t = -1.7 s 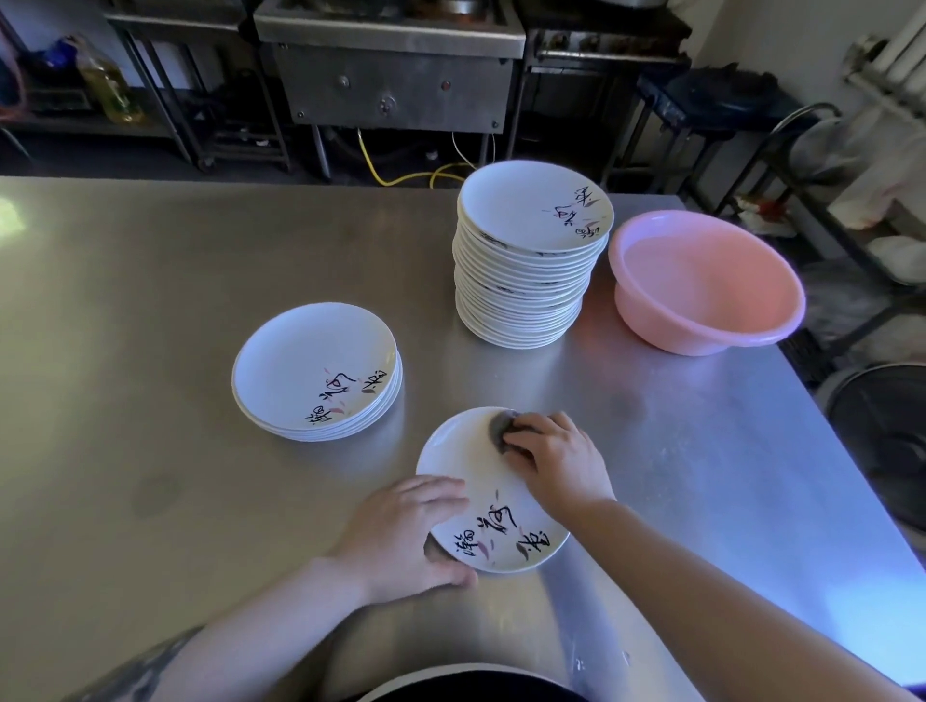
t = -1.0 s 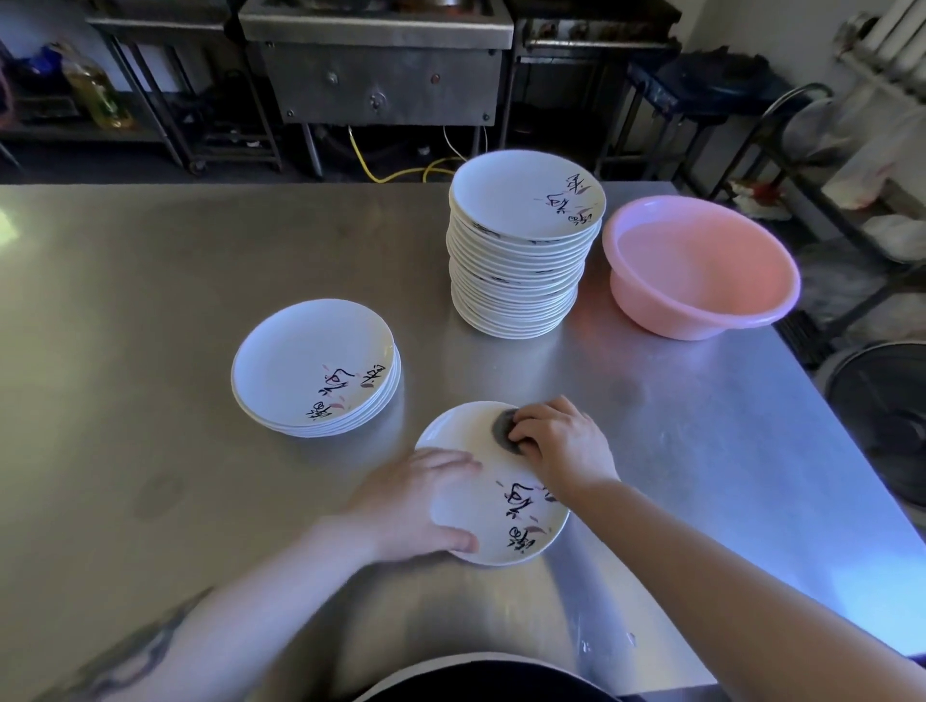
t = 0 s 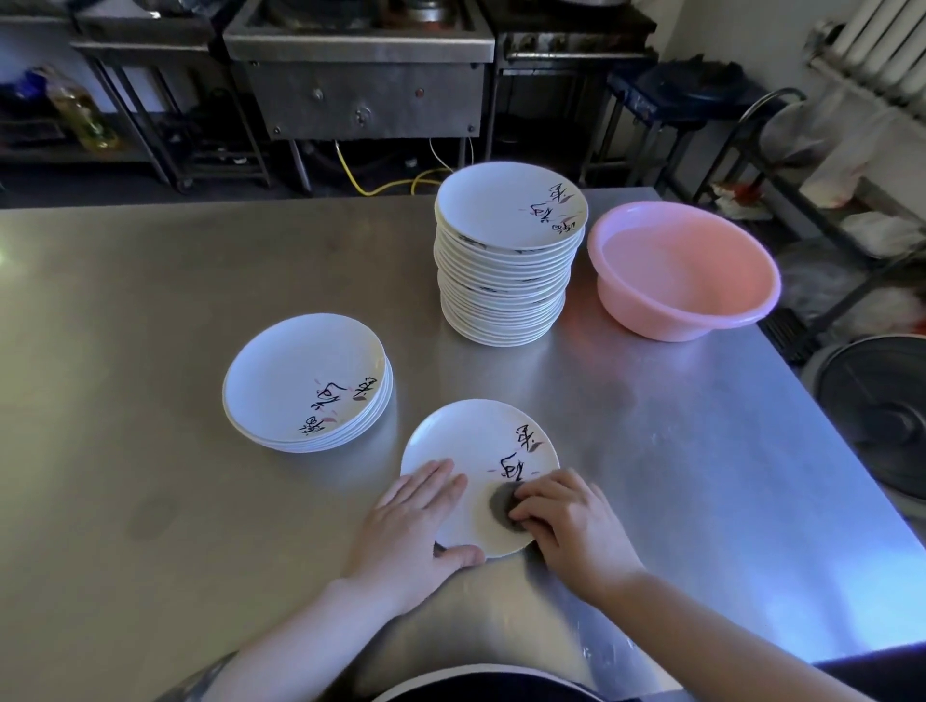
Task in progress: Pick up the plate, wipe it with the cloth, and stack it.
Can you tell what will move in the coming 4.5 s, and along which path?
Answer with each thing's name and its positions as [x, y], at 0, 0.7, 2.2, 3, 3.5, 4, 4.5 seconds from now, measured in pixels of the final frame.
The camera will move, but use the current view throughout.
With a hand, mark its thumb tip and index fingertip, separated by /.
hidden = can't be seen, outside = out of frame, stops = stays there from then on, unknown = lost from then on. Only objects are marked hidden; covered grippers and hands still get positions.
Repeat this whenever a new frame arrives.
gray cloth: [506, 505] [493, 526] [512, 341] [503, 336] [488, 373] [526, 410] [471, 405]
white plate with calligraphy: [480, 479] [491, 475] [473, 393] [473, 404] [461, 426] [431, 319] [431, 305]
left hand: [489, 551]/[469, 485] [481, 555]/[480, 472] [399, 384]/[413, 380] [428, 370]/[445, 369] [419, 386]/[436, 385] [348, 330]/[357, 331] [339, 320]/[357, 321]
right hand: [526, 524]/[514, 523] [503, 556]/[501, 541] [507, 353]/[493, 327] [477, 319]/[469, 301] [451, 350]/[439, 338] [516, 372]/[523, 363] [457, 395]/[452, 390]

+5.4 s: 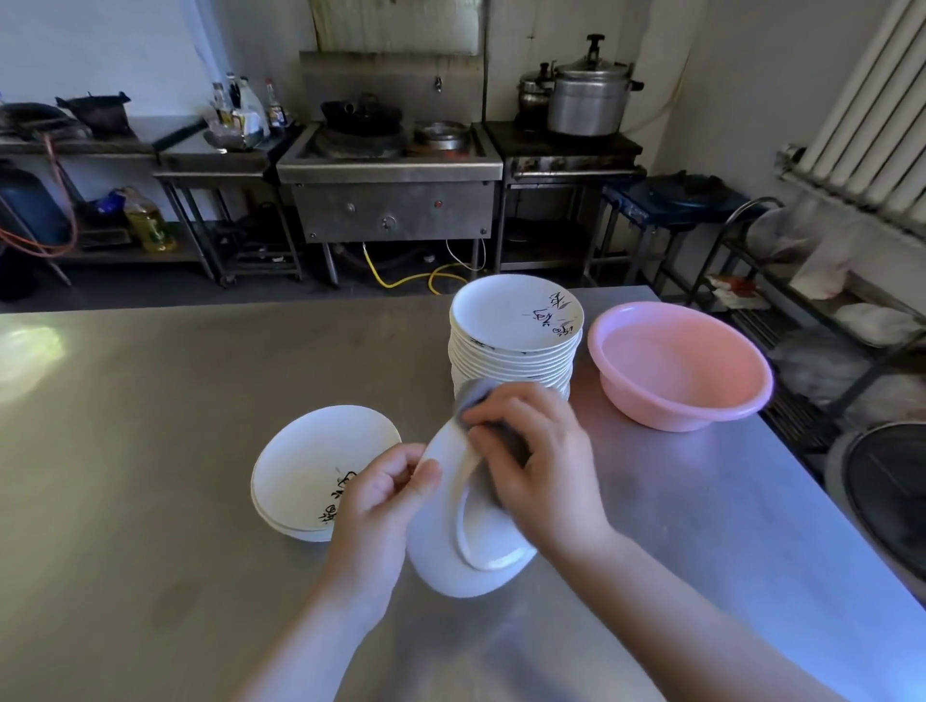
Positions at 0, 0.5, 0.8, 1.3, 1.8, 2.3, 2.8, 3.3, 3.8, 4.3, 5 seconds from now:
gray cloth: [493, 427] [544, 490] [456, 501] [555, 436] [532, 500] [509, 472] [451, 510] [429, 488] [415, 499] [522, 434] [568, 382]
white plate with calligraphy: [472, 499] [456, 428] [471, 422] [465, 476] [463, 494] [443, 458] [382, 474] [334, 469] [341, 466] [323, 460] [323, 460]
left hand: [440, 464]/[456, 470] [376, 429]/[388, 424] [405, 436]/[408, 452] [422, 465]/[433, 466] [429, 477]/[438, 490] [396, 466]/[389, 450] [313, 500]/[296, 464] [280, 507]/[250, 471] [287, 504]/[264, 460] [419, 413]/[419, 389] [490, 324]/[470, 343]
right hand: [481, 425]/[469, 419] [541, 447]/[545, 443] [446, 485]/[438, 480] [531, 420]/[528, 399] [490, 514]/[494, 492] [491, 483]/[499, 476] [431, 521]/[422, 494] [401, 480]/[402, 455] [388, 493]/[385, 470] [513, 437]/[499, 410] [559, 381]/[550, 354]

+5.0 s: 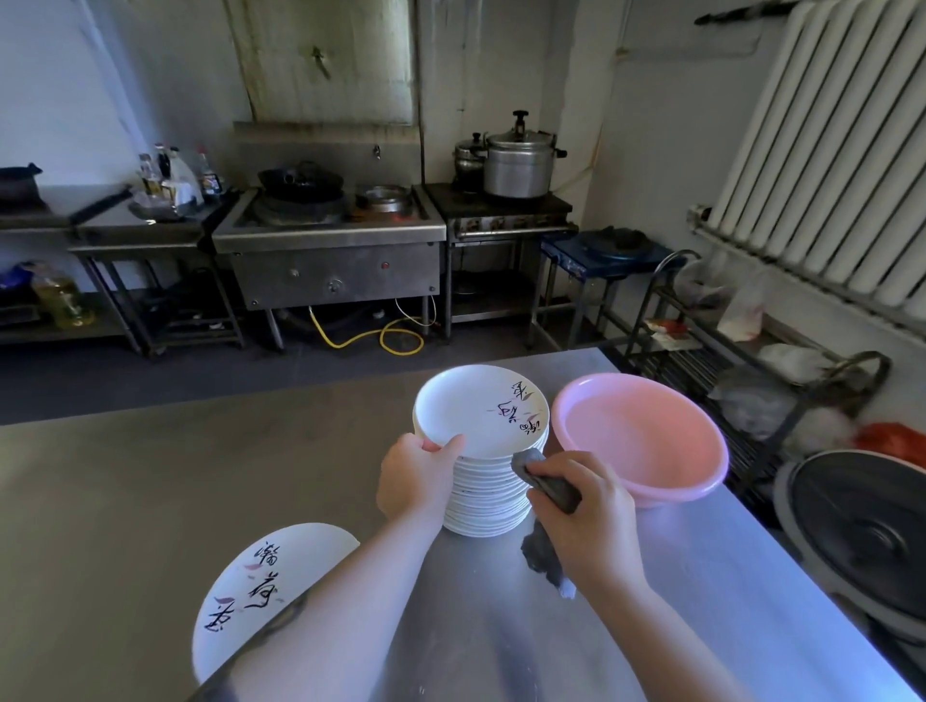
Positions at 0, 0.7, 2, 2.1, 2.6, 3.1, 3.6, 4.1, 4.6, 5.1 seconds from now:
gray cloth: [547, 502] [539, 505] outside outside [481, 668] [491, 677] [457, 643] [493, 644] [498, 665] [510, 677]
white plate with calligraphy: [482, 410] [480, 409] outside outside outside outside outside outside outside [477, 701]
left hand: [458, 432]/[438, 453] [443, 435]/[434, 438] outside outside outside/[407, 675] outside/[407, 679] outside/[462, 690] outside/[488, 683] outside/[485, 700] outside/[475, 688]
right hand: [536, 498]/[525, 475] [526, 501]/[515, 475] outside/[565, 686] outside/[554, 678] [494, 681]/[472, 664] outside/[491, 697] [488, 680]/[463, 668] [507, 666]/[500, 662] [526, 672]/[509, 678] [541, 695]/[526, 697]

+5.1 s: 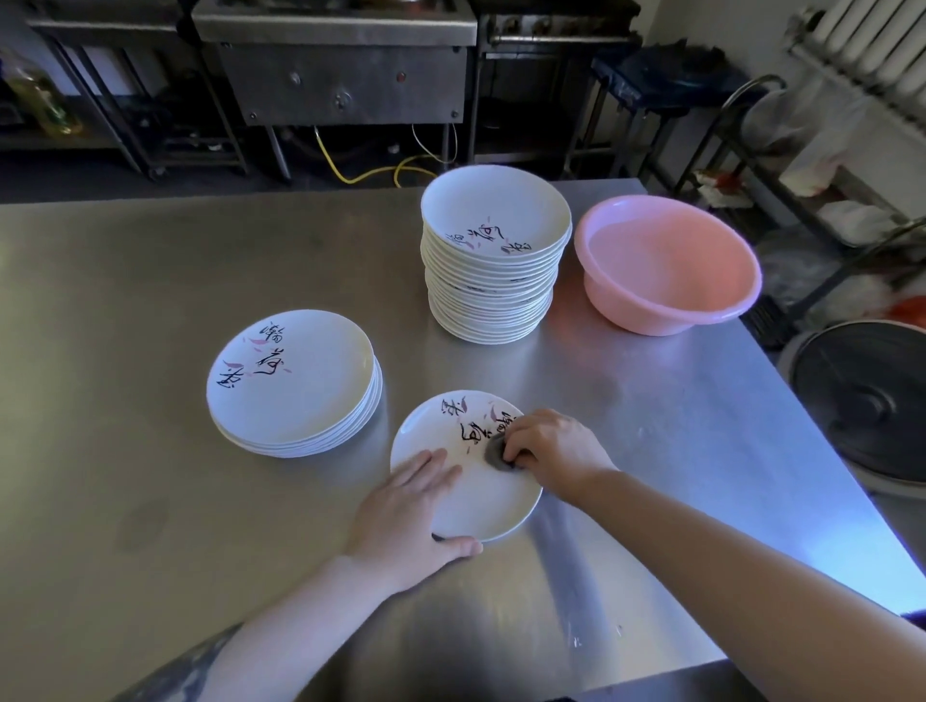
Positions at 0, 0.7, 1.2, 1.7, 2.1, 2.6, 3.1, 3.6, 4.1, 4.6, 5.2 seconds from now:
gray cloth: [499, 452] [470, 505] [440, 519] [500, 473] [545, 467] [560, 415] [433, 410] [509, 380] [477, 424] [448, 411] [420, 298]
white plate with calligraphy: [467, 466] [446, 469] [440, 472] [439, 454] [437, 419] [428, 431] [417, 468] [421, 427] [405, 301] [429, 263] [452, 390]
left hand: [486, 546]/[467, 454] [421, 548]/[441, 472] [411, 550]/[437, 467] [406, 452]/[420, 444] [357, 425]/[369, 405] [349, 411]/[363, 382] [374, 427]/[403, 400] [349, 404]/[382, 375] [329, 331]/[332, 313] [345, 307]/[351, 288] [384, 367]/[404, 345]
right hand: [526, 467]/[511, 467] [490, 515]/[476, 513] [446, 564]/[447, 538] [487, 450]/[483, 452] [526, 395]/[516, 394] [563, 359]/[557, 344] [430, 393]/[405, 383] [492, 342]/[477, 327] [483, 388]/[480, 371] [447, 381]/[438, 361] [439, 310]/[410, 303]

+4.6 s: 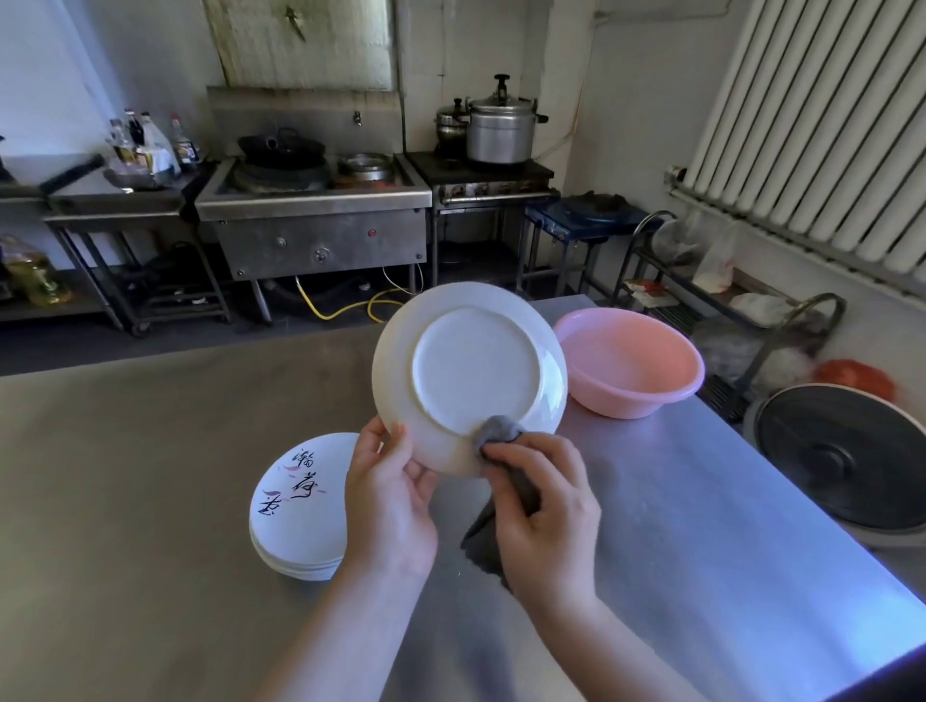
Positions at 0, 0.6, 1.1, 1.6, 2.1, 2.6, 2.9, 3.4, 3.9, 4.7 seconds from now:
gray cloth: [501, 492] [468, 405] [554, 435] [552, 432] [556, 465] [545, 435] [543, 482] [529, 478] [455, 522] [445, 506]
white plate with calligraphy: [469, 379] [499, 474] [500, 459] [487, 463] [476, 447] [471, 481] [467, 478] [455, 455] [403, 484] [328, 497]
left hand: [406, 420]/[412, 405] [443, 463]/[457, 443] [435, 464]/[447, 447] [417, 462]/[428, 446] [413, 450]/[418, 431] [436, 468]/[455, 448] [433, 465]/[451, 463] [423, 468]/[388, 444] [364, 509]/[341, 477] [293, 550]/[282, 511]
right hand: [495, 468]/[488, 452] [483, 412]/[461, 410] [546, 442]/[539, 422] [555, 440]/[539, 423] [550, 461]/[538, 449] [521, 420]/[512, 396] [501, 481]/[496, 450] [514, 471]/[516, 467] [445, 519]/[441, 510] [436, 497]/[422, 468]

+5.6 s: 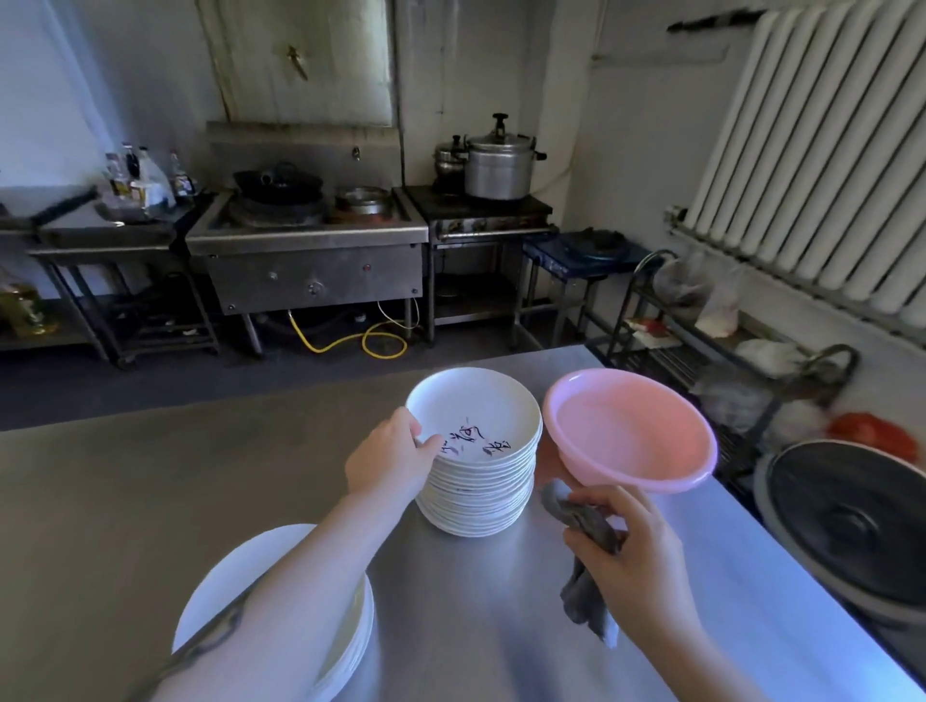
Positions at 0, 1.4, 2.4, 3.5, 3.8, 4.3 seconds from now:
gray cloth: [586, 550] [632, 695] outside [503, 688] [475, 673] [490, 685]
white plate with calligraphy: [473, 414] [469, 692] outside outside outside outside
left hand: [435, 429]/[415, 431] outside/[373, 670] outside outside outside outside
right hand: [568, 541]/[569, 509] [616, 664]/[618, 638] outside outside [491, 681]/[474, 678] [512, 694]/[498, 701]

